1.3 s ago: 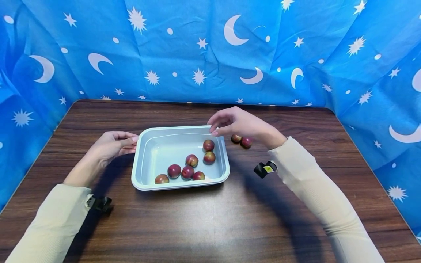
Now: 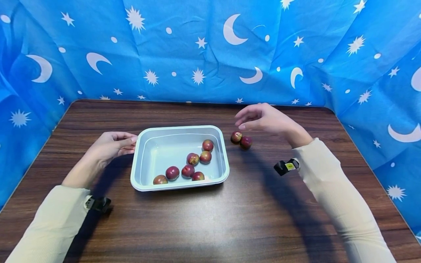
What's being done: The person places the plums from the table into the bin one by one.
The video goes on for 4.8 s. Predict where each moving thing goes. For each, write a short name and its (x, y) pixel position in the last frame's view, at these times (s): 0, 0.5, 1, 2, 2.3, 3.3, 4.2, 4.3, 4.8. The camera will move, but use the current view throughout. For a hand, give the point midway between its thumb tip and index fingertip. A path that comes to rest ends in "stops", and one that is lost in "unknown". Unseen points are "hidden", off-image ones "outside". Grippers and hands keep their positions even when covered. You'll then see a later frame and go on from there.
right hand: (235, 123) (243, 123) (248, 125) (249, 133) (248, 134) (246, 138) (247, 139) (247, 139) (249, 136)

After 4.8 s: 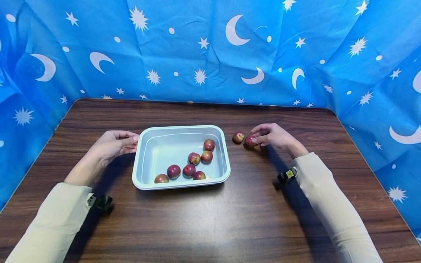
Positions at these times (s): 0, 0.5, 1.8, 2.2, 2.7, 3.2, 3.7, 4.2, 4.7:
red and yellow plum: (250, 141) (251, 135) (247, 116) (238, 113) (223, 119) (210, 129) (157, 149) stops
right hand: (251, 136) (250, 131) (246, 111) (237, 107) (220, 112) (206, 124) (206, 123) (211, 123) (218, 121)

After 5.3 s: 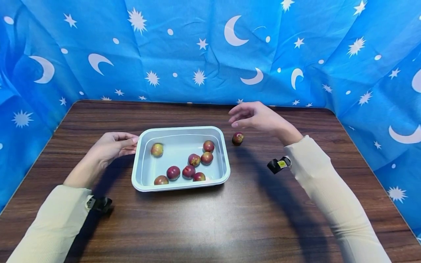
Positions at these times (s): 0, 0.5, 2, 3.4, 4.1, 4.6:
red plum with a yellow patch: (237, 138) (237, 138) (237, 138) (237, 137) (240, 133) (242, 127)
right hand: (228, 119) (236, 120) (238, 134) (237, 135) (240, 130) (242, 122)

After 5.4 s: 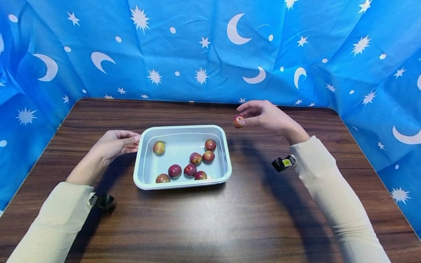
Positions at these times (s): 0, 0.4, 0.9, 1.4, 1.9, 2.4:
red plum with a yellow patch: (238, 121) (230, 127) (220, 128) (208, 131) (178, 150) (178, 150)
right hand: (236, 116) (228, 121) (217, 124) (205, 127) (204, 127) (209, 126)

